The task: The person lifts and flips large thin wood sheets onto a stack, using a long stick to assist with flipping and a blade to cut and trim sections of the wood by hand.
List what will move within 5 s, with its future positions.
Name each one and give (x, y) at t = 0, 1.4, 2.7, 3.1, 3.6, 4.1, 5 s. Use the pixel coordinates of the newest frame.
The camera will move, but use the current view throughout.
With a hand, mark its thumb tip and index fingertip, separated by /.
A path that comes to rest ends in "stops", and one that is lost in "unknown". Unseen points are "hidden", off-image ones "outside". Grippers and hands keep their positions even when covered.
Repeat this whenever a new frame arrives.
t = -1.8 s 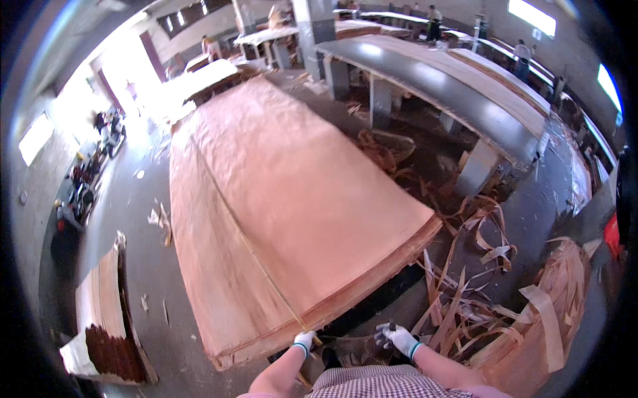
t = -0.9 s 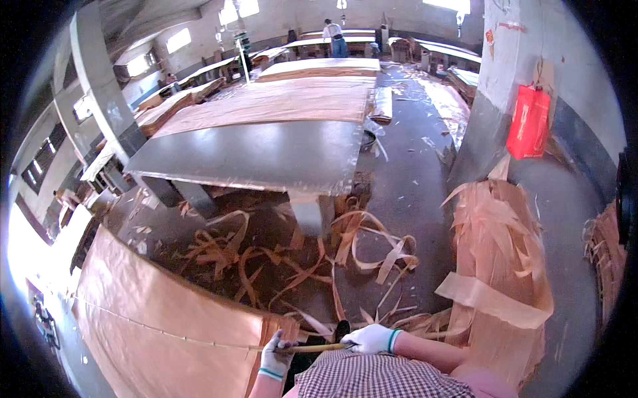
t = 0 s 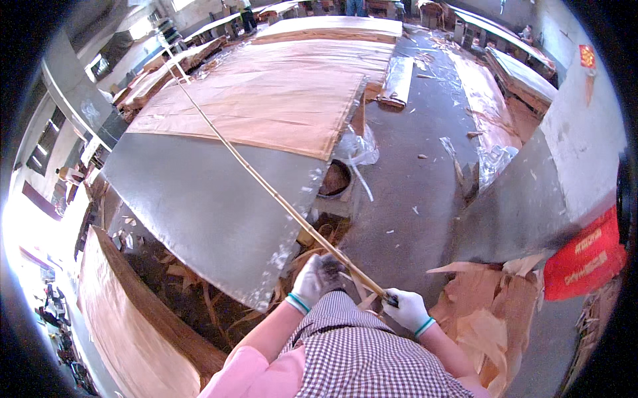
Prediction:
long bamboo stick: (267, 187) (341, 61) (342, 54) (344, 58) (328, 63) (295, 74) (291, 84)
dark hand blade: (390, 298) (415, 86) (401, 72) (400, 73) (394, 70) (374, 68) (376, 81)
torn thin wood sheet: (254, 99) (254, 99) (254, 99) (254, 99) (254, 99) (254, 99) (253, 133)
left hand: (316, 253)/(337, 254) (348, 90)/(349, 91) (340, 88)/(329, 85) (340, 87)/(329, 84) (343, 86)/(331, 84) (327, 105)/(317, 107) (326, 138)/(316, 149)
right hand: (385, 303)/(386, 295) (414, 87)/(411, 86) (399, 72)/(397, 73) (399, 73)/(398, 74) (392, 71)/(391, 72) (374, 72)/(374, 72) (373, 84)/(372, 85)

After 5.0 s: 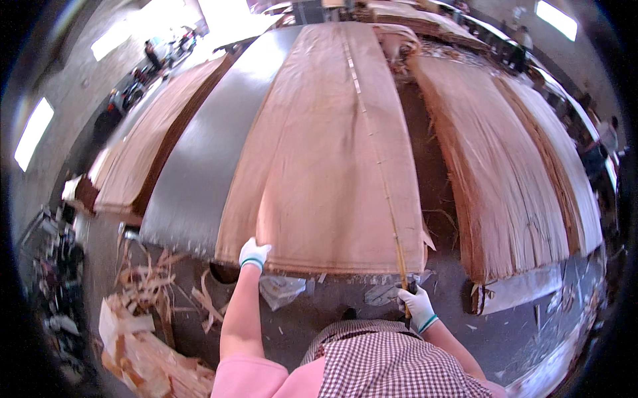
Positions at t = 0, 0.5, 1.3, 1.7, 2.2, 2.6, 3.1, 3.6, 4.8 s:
long bamboo stick: (377, 159) (383, 226) hidden hidden (357, 273) (362, 255) (338, 179) (324, 182) (339, 170)
dark hand blade: (411, 294) (392, 293) (379, 282) (389, 282) (360, 298) (374, 280) (445, 270) (415, 254) (511, 211)
torn thin wood sheet: (329, 149) (391, 143) (409, 148) (413, 155) (393, 157) (404, 171) (396, 174) (384, 174) (438, 146)
left hand: (268, 247)/(254, 240) (389, 207)/(389, 201) (410, 232)/(411, 220) (393, 210)/(399, 207) (357, 202)/(355, 199) (370, 200)/(368, 195) (342, 219)/(338, 213) (334, 225)/(329, 218) (342, 224)/(339, 216)
right hand: (398, 290)/(399, 289) (383, 295)/(384, 294) (372, 283)/(373, 283) (379, 278)/(378, 286) (353, 301)/(354, 302) (366, 278)/(362, 287) (443, 264)/(436, 267) (416, 250)/(414, 249) (508, 205)/(507, 189)

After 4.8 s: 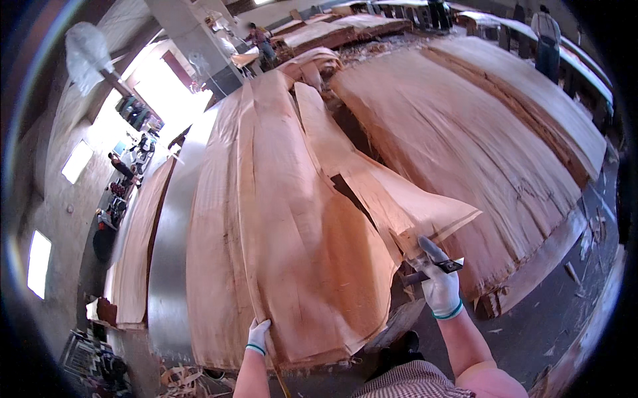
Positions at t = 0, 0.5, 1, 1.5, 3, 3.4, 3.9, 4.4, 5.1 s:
long bamboo stick: (249, 274) (256, 244) (259, 240) (248, 239) (516, 112) (552, 119) (523, 164) (498, 194) hidden
dark hand blade: (432, 272) (415, 288) (416, 288) (413, 290) (597, 166) hidden (604, 203) (582, 250) (549, 295)
torn thin wood sheet: (319, 219) (306, 215) (305, 217) (298, 225) (556, 112) (585, 116) (559, 136) (530, 150) (509, 177)
left hand: (269, 321)/(267, 314) (278, 311)/(273, 302) (281, 302)/(275, 292) (263, 305)/(259, 293) (527, 195)/(519, 176) (563, 177)/(557, 166) (541, 206)/(536, 198) (521, 235)/(515, 230) (520, 243)/(516, 245)
right hand: (424, 266)/(420, 241) (406, 282)/(400, 259) (407, 281)/(400, 257) (402, 288)/(394, 261) (597, 154)/(591, 134) unknown

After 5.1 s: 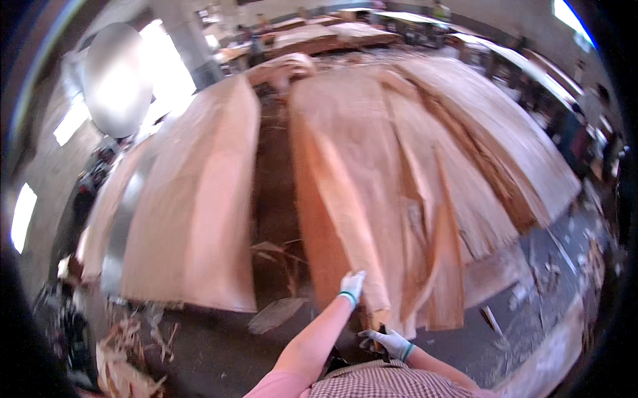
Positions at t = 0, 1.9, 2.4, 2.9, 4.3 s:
long bamboo stick: hidden (284, 277) (248, 229) (206, 240) (149, 227)
dark hand blade: (379, 336) (300, 340) (260, 308) (219, 320) (165, 308)
torn thin wood sheet: (374, 204) (301, 208) stops
large thin wood sheet: (194, 199) (194, 199) (194, 199) (194, 199) (132, 224)
right hand: (373, 333)/(369, 336) (294, 322)/(296, 327) (255, 290)/(257, 291) (216, 305)/(217, 303) (160, 308)/(162, 310)

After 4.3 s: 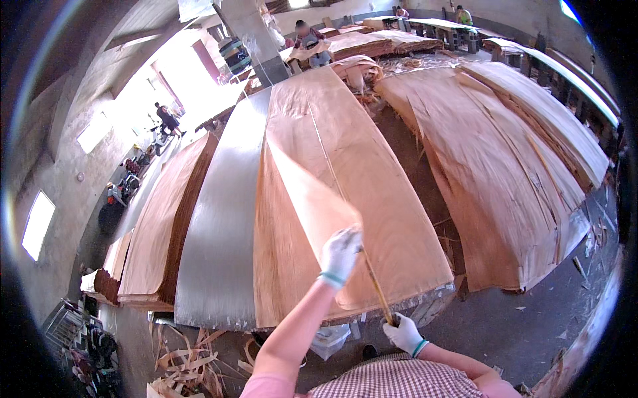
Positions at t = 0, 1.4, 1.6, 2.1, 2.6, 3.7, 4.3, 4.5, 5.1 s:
long bamboo stick: (344, 204) (353, 205) (357, 201) (357, 190) (301, 190) (188, 238) (189, 243) (191, 256) (191, 256)
dark hand blade: (394, 321) (414, 317) (418, 306) (433, 283) (439, 263) (330, 331) (283, 321) (267, 304) (223, 268)
large thin wood sheet: (334, 194) (363, 202) (365, 196) (362, 179) (352, 180) (275, 208) (247, 226) (244, 231) (229, 233)
left hand: (357, 236)/(359, 229) (362, 240)/(363, 238) (363, 236)/(366, 237) (383, 238)/(377, 232) (334, 229)/(330, 223) (211, 290)/(210, 280) (209, 278)/(214, 280) (201, 283)/(206, 282) (194, 291)/(192, 275)
right hand: (384, 326)/(386, 327) (427, 290)/(408, 298) (439, 280)/(424, 285) (439, 266)/(434, 270) (444, 237)/(440, 245) (333, 314)/(333, 316) (279, 314)/(283, 315) (258, 303)/(270, 300) (218, 273)/(227, 267)

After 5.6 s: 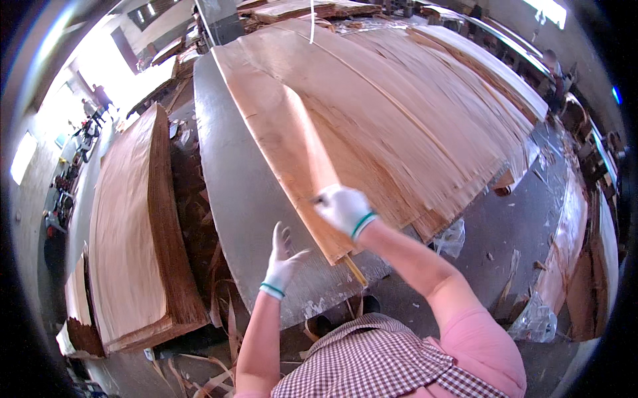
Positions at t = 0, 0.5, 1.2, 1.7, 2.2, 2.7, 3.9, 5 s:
long bamboo stick: (284, 189) (285, 190) (311, 159) (308, 160) (342, 187) stops
dark hand blade: (321, 200) (353, 270) (381, 241) (378, 263) (418, 331) outside outside outside
large thin wood sheet: (304, 154) (266, 180) (285, 178) (264, 181) (306, 180) stops
long narrow veneer strip: hidden hidden hidden hidden hidden outside outside (295, 365)
left hand: (299, 249)/(279, 227) (233, 287)/(231, 284) (233, 295)/(232, 292) (227, 316)/(225, 316) (259, 234)/(267, 233) outside outside (68, 241)/(69, 226)
right hand: (323, 207)/(322, 202) (346, 274)/(351, 246) (370, 249)/(369, 244) (377, 266)/(379, 260) (413, 329)/(411, 330) outside outside outside

